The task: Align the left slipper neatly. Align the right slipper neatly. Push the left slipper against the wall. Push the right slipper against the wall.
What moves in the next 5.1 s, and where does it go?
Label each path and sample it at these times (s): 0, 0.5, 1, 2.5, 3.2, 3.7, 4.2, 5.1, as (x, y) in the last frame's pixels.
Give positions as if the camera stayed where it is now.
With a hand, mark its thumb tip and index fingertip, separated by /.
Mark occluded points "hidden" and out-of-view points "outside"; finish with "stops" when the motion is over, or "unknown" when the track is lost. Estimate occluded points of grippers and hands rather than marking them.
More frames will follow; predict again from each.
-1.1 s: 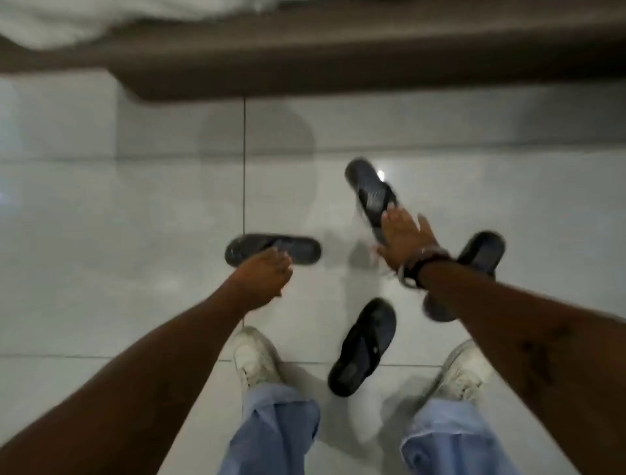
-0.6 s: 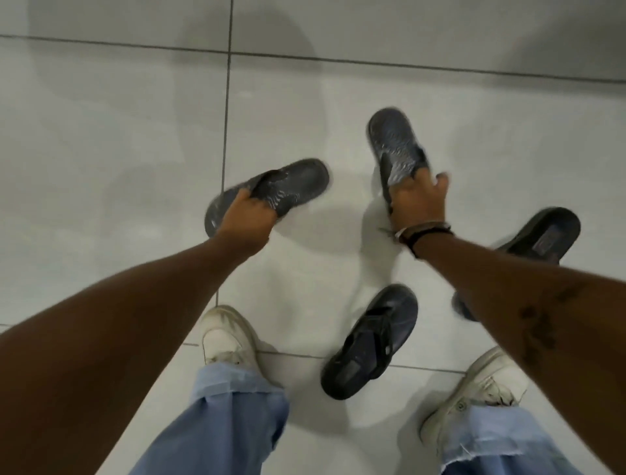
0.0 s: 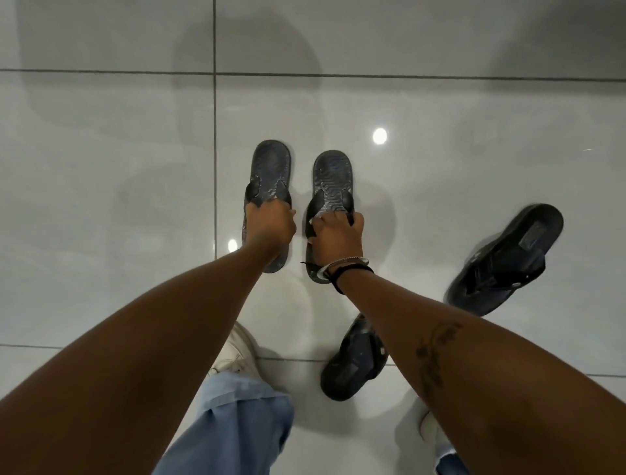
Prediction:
worn dark grey flip-flop: (268, 205) (268, 206) (268, 206) (280, 207) (193, 136) stops
worn dark grey flip-flop: (331, 215) (330, 217) (330, 217) (332, 217) (237, 147) (237, 142) (244, 137) (244, 142)
black flip-flop with heel label: (362, 350) (362, 350) (405, 334) (468, 232) (468, 232) (468, 232) (470, 242) (494, 187)
black flip-flop with heel label: (505, 261) (507, 262) (518, 264) (536, 239) (536, 239) (536, 239) (536, 239) (561, 176)
left hand: (288, 210)/(287, 217) (365, 301)/(348, 307) (437, 327)/(423, 327) (309, 208)/(304, 209) (224, 119)/(208, 132) (220, 116)/(202, 129) (276, 130)/(250, 131) (412, 196)/(369, 165)
right hand: (316, 237)/(315, 228) (493, 264)/(503, 262) (501, 289)/(494, 284) (380, 238)/(394, 200) (363, 243)/(394, 198) (362, 246)/(393, 199) (437, 215)/(461, 201) (528, 186)/(535, 186)

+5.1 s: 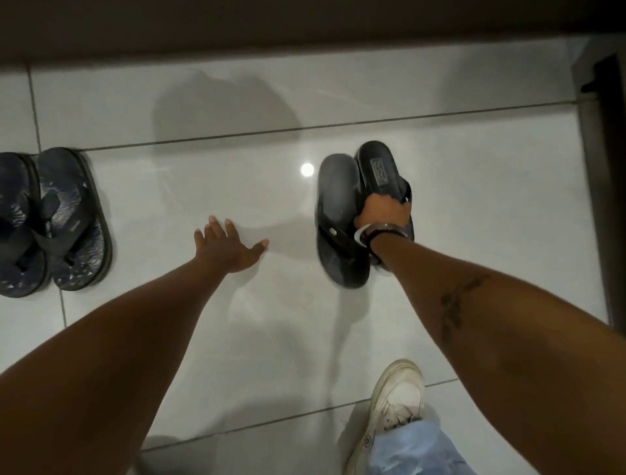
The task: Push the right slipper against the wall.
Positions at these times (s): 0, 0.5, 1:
black flip-flop with heel label: (341, 220) (336, 200) (333, 201)
black flip-flop with heel label: (385, 204) (382, 185) (384, 194)
left hand: (266, 243)/(225, 219) (271, 241)/(225, 220) (259, 214)/(233, 207)
right hand: (363, 217)/(364, 217) (361, 193)/(362, 194) (359, 198)/(368, 202)

